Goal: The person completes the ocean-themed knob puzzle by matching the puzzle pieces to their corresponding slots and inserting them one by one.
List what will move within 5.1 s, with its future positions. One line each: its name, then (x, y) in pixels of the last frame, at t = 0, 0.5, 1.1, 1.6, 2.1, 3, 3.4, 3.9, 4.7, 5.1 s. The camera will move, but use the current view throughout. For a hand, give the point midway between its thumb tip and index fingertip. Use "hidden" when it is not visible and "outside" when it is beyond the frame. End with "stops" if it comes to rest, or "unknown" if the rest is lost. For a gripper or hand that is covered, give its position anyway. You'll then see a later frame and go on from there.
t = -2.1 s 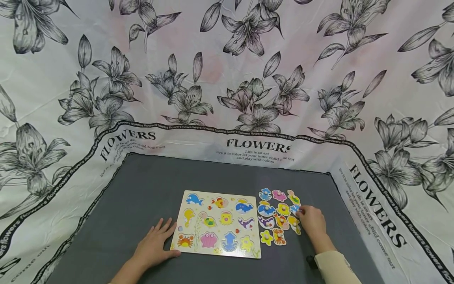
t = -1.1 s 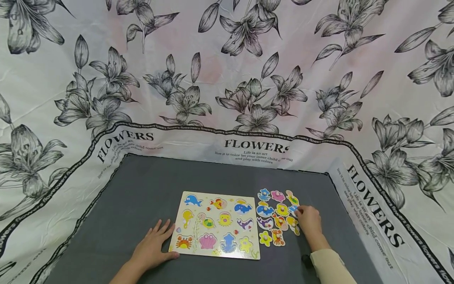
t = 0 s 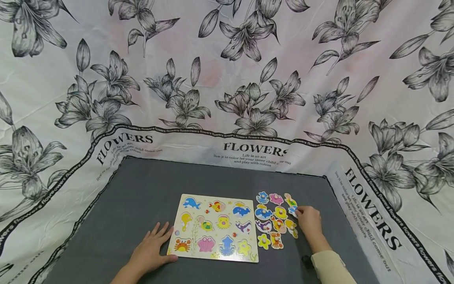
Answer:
blue dolphin puzzle piece: (293, 211) (288, 208) (276, 206) (268, 204) (256, 201) (234, 198) (229, 198) (225, 199) (214, 196) (209, 194)
right hand: (300, 209) (294, 207) (282, 204) (274, 204) (260, 202) (238, 198) (234, 199) (230, 199) (220, 196) (215, 194)

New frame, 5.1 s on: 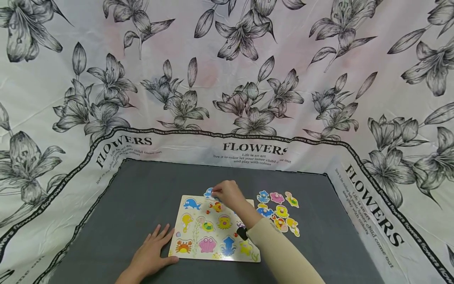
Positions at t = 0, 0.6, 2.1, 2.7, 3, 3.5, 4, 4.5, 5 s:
blue dolphin puzzle piece: (209, 193) (198, 194) (188, 204) (188, 204) (188, 203) (192, 204) stops
right hand: (215, 193) (203, 194) (193, 202) (194, 201) (194, 200) (199, 196) (206, 195) (211, 193) (216, 195)

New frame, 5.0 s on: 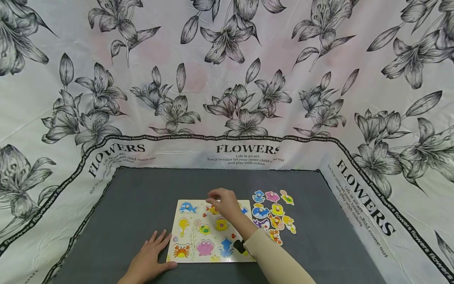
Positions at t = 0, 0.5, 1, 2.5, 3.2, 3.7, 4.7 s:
right hand: (211, 197) (214, 197) (217, 198) (233, 202) (238, 201) (245, 204) (263, 207)

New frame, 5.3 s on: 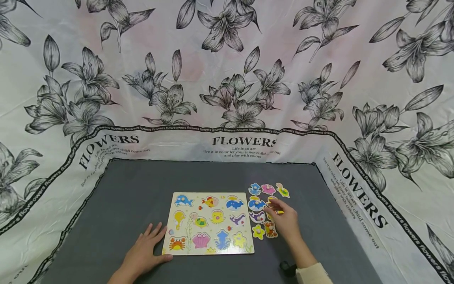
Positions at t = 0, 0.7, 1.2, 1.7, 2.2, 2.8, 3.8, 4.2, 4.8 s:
yellow and orange fish puzzle piece: (274, 216) (274, 216) (271, 214) (272, 214) (273, 213) (268, 206) (249, 198) (242, 195) (232, 193)
right hand: (270, 203) (274, 206) (275, 211) (275, 210) (274, 209) (269, 204) (251, 196) (243, 194) (235, 191)

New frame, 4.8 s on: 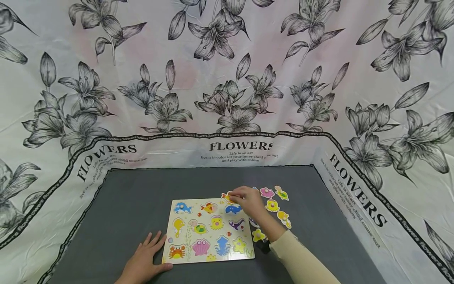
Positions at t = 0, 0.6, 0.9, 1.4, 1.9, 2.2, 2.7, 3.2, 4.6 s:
yellow and orange fish puzzle piece: (228, 197) (219, 197) (216, 196) (210, 199) (208, 202) (208, 206) stops
right hand: (233, 195) (223, 195) (219, 194) (213, 197) (212, 199) (211, 202) (210, 205) (210, 206) (214, 201)

